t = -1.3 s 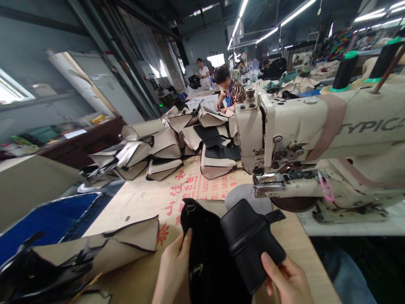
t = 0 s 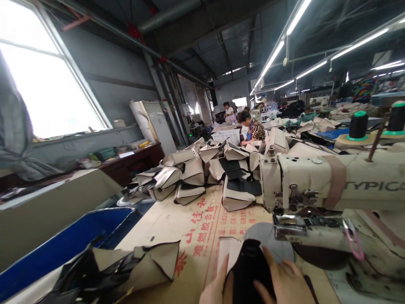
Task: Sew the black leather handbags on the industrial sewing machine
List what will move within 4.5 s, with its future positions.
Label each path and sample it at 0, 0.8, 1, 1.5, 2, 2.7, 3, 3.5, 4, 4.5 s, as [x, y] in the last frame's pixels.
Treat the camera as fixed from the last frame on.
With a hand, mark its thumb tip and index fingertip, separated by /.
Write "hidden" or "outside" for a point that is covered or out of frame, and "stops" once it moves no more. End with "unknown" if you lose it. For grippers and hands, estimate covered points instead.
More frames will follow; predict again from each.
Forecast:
black and beige leather handbag: [250, 277] [262, 263] [265, 257] [271, 253] [274, 268] [280, 279] [282, 277] [280, 265] [287, 275] [285, 286]
left hand: [227, 276]/[226, 253] [253, 248]/[260, 242] [254, 236]/[260, 237] [257, 209]/[257, 211] unknown
right hand: [261, 274]/[258, 251] [275, 257]/[265, 244] [278, 253]/[268, 247] [283, 262]/[274, 250] [280, 252]/[271, 244] [277, 234]/[271, 229] [277, 232]/[271, 228] [273, 229]/[269, 226] [276, 233]/[272, 231] [275, 234]/[270, 231]

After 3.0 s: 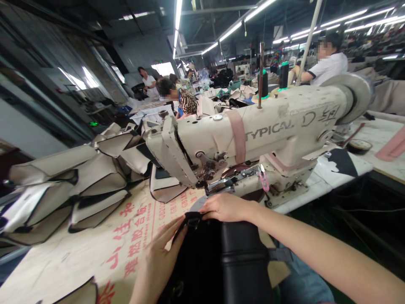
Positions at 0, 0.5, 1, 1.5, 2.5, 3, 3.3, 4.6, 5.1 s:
black and beige leather handbag: [212, 263] [206, 256] [210, 266] [212, 276] [222, 265] [213, 266] [208, 266] [198, 261] [198, 255]
left hand: [185, 234]/[184, 222] [275, 260]/[273, 251] [205, 265]/[212, 282] [178, 274]/[188, 264] unknown
right hand: [203, 220]/[198, 218] [199, 219]/[196, 217] [202, 221]/[199, 221] [201, 224]/[197, 223] [200, 223]/[196, 220] [200, 225]/[195, 223] [199, 229]/[195, 223] [205, 233]/[198, 235] [203, 232]/[207, 237]

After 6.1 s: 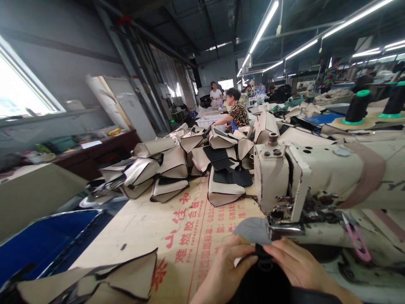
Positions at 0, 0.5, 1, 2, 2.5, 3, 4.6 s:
black and beige leather handbag: [266, 284] [268, 283] [271, 282] [257, 271] [255, 248] [247, 255] [245, 252]
left hand: [257, 259]/[260, 260] [252, 257]/[264, 252] [253, 252]/[259, 254] [255, 224]/[254, 236] unknown
right hand: [279, 260]/[265, 252] [275, 256]/[263, 252] [269, 249]/[263, 253] [279, 248]/[271, 253] [274, 232]/[263, 234] [275, 231]/[266, 233] [274, 228]/[269, 238]

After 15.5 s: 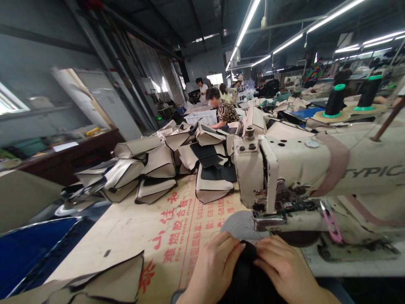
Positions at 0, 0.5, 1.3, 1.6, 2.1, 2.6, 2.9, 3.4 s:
black and beige leather handbag: [247, 279] [260, 279] [257, 281] [260, 284] [252, 287] [253, 291] [257, 287] [258, 280]
left hand: [240, 246]/[242, 259] [261, 238]/[261, 244] [252, 288]/[264, 272] [263, 261]/[257, 272] [261, 257]/[257, 241] [257, 253]/[257, 238] [247, 258]/[256, 245] [249, 245]/[258, 246]
right hand: [258, 261]/[253, 259] [262, 248]/[264, 254] [272, 269]/[263, 276] [267, 266]/[267, 276] [265, 272]/[270, 277] [266, 267]/[264, 266] [269, 253]/[266, 252] [266, 245]/[260, 245]

